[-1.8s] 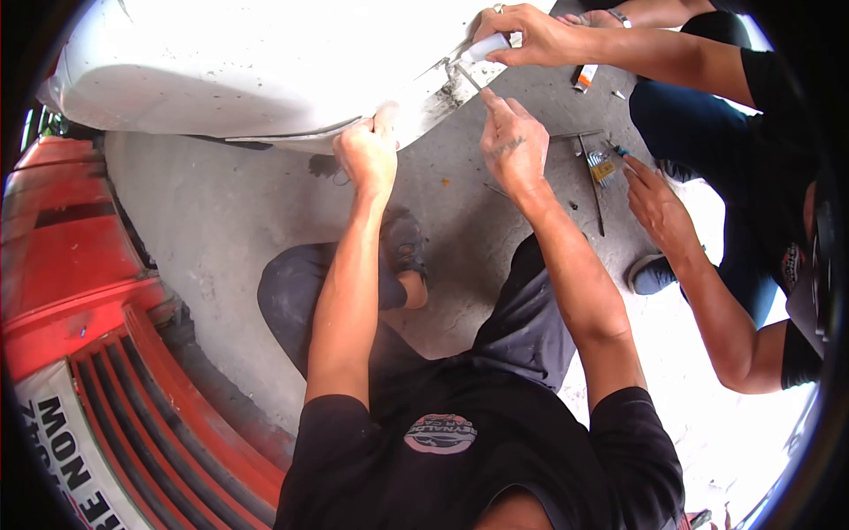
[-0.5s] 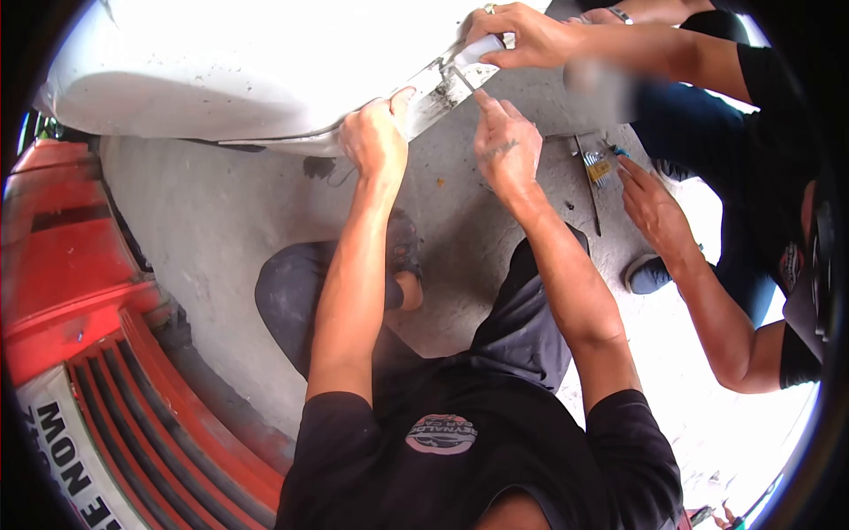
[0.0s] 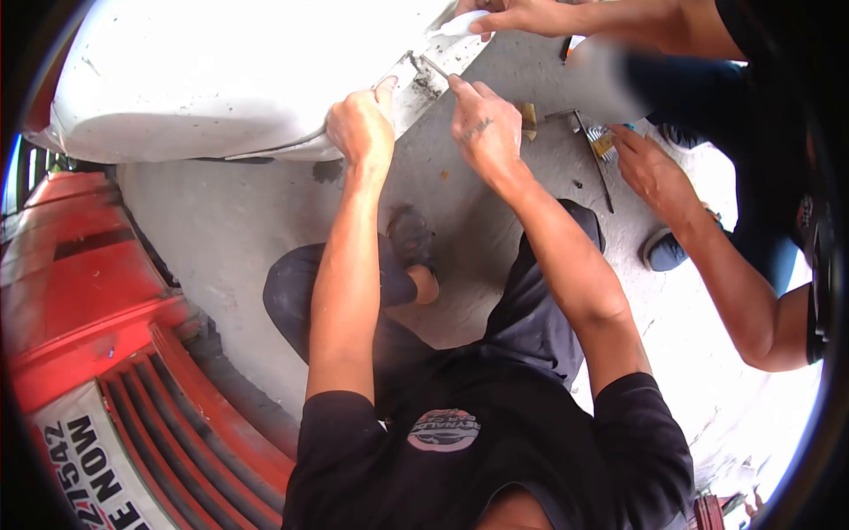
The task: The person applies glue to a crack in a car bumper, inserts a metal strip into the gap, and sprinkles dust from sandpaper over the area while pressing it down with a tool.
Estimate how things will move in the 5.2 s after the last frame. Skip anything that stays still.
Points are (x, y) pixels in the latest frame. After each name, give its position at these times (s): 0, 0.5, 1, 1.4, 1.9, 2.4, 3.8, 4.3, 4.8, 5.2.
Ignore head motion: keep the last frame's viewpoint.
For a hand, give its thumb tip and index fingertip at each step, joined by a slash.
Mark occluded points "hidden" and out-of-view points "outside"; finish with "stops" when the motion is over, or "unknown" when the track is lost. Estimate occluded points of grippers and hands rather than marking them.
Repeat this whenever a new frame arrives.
left hand: (392, 80)/(380, 105) (396, 74)/(385, 112) (391, 75)/(383, 108) (393, 74)/(383, 106) (396, 76)/(387, 108) (398, 76)/(387, 109) (390, 79)/(379, 96) (390, 88)/(388, 95) (387, 92)/(391, 83) (388, 119)/(392, 108)
right hand: (461, 104)/(453, 76) (458, 106)/(454, 79) (459, 99)/(451, 78) (459, 102)/(450, 78) (452, 112)/(454, 86) (448, 115)/(453, 88) (454, 94)/(447, 79) (455, 99)/(450, 86) (452, 103)/(449, 87) (456, 98)/(452, 81)

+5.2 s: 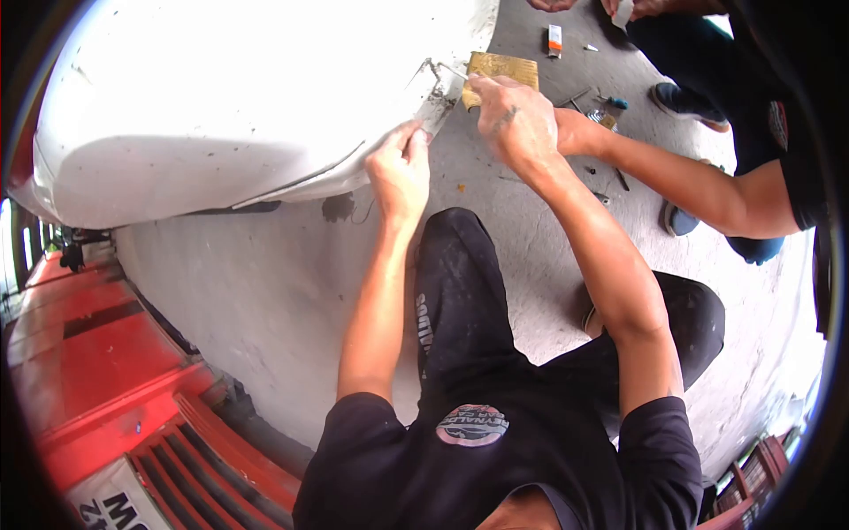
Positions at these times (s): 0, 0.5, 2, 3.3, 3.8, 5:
folded yellow sandpaper sheet: (503, 74) (470, 92) (475, 146) (460, 98) (449, 97) (447, 92)
left hand: (419, 131)/(418, 120) (506, 123)/(501, 95) (461, 152)/(466, 133) (428, 108)/(431, 82) (437, 121)/(429, 87) (416, 93)/(428, 78)
right hand: (487, 99)/(477, 82) (484, 85)/(478, 74) (490, 81)/(487, 79) (492, 90)/(482, 75) (493, 83)/(479, 73) (492, 83)/(479, 72)

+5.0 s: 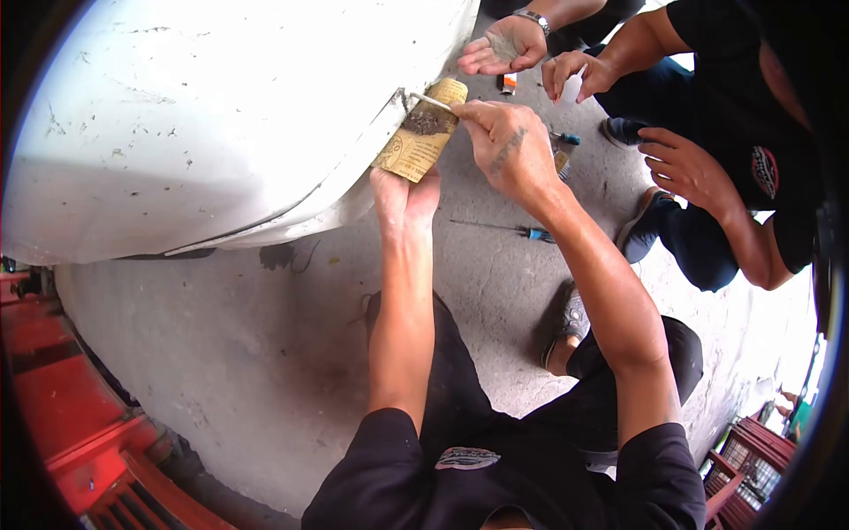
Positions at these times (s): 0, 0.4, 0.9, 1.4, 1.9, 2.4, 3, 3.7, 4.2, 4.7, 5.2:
folded yellow sandpaper sheet: (423, 129) (424, 134) (423, 154) (479, 198) hidden hidden hidden hidden hidden hidden hidden
left hand: (380, 128)/(394, 111) (373, 135)/(394, 104) (362, 168)/(396, 123) (468, 180)/(464, 168) (465, 166)/(459, 150) unknown
right hand: (473, 120)/(457, 108) (475, 120)/(460, 109) (476, 119)/(465, 107) (483, 125)/(474, 120) (483, 126)/(472, 120) (478, 127)/(461, 113) (475, 130)/(467, 124) stops

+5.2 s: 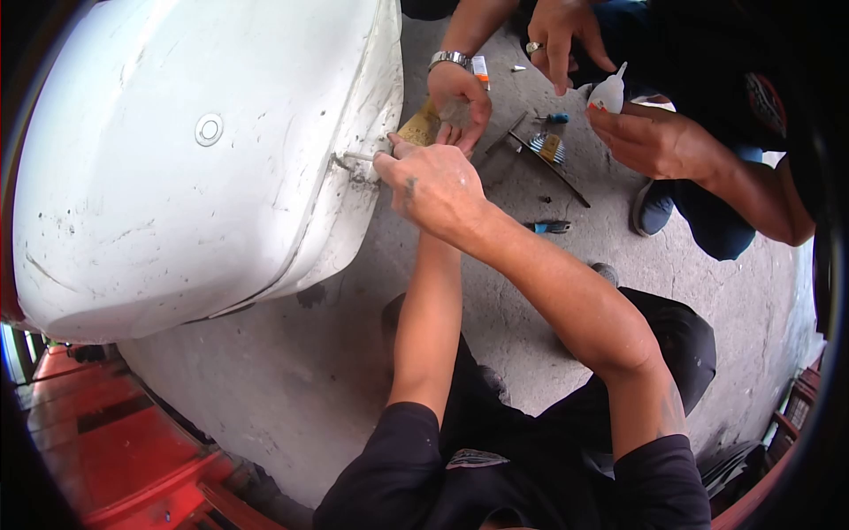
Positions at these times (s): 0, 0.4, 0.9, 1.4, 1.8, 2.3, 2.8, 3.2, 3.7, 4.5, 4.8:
folded yellow sandpaper sheet: hidden hidden hidden (381, 197) (375, 197) (368, 189) (366, 188) (366, 188) (361, 192) stops
right hand: (396, 174)/(397, 170) (397, 172)/(395, 167) (396, 174)/(390, 163) (394, 171)/(389, 168) (398, 168)/(393, 166) (392, 165)/(390, 165) (405, 159)/(381, 156) (404, 160)/(381, 153) stops

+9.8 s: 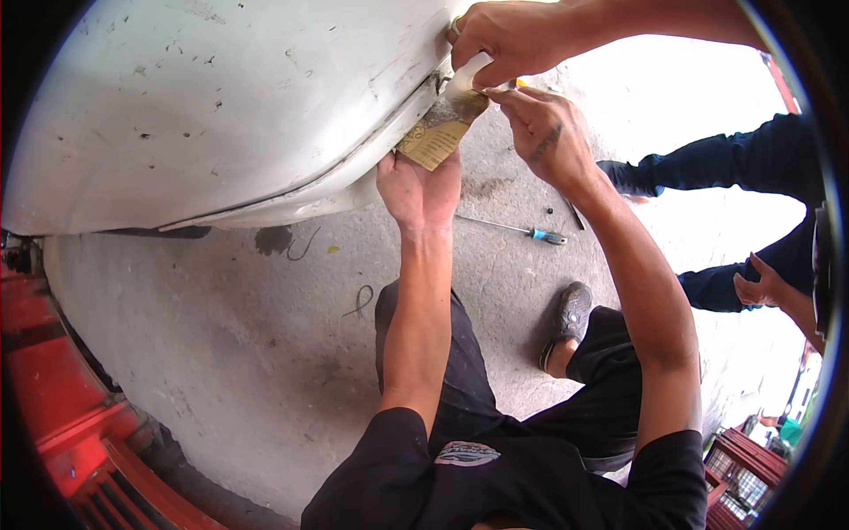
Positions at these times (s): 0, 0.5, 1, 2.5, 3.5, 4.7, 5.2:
thin metal rod tool: (482, 90) (468, 86) (469, 84) (467, 85) (469, 88) (504, 107) (461, 122)
left hand: (382, 123)/(403, 89) (382, 123)/(405, 89) (385, 124)/(405, 91) (385, 124)/(406, 91) (391, 124)/(413, 88) (393, 130)/(417, 101) (392, 134)/(417, 105)
right hand: (513, 103)/(490, 87) (514, 102)/(491, 88) (514, 103)/(491, 89) (516, 108)/(492, 86) (510, 111)/(492, 96) (510, 132)/(502, 125) (487, 165)/(479, 138)

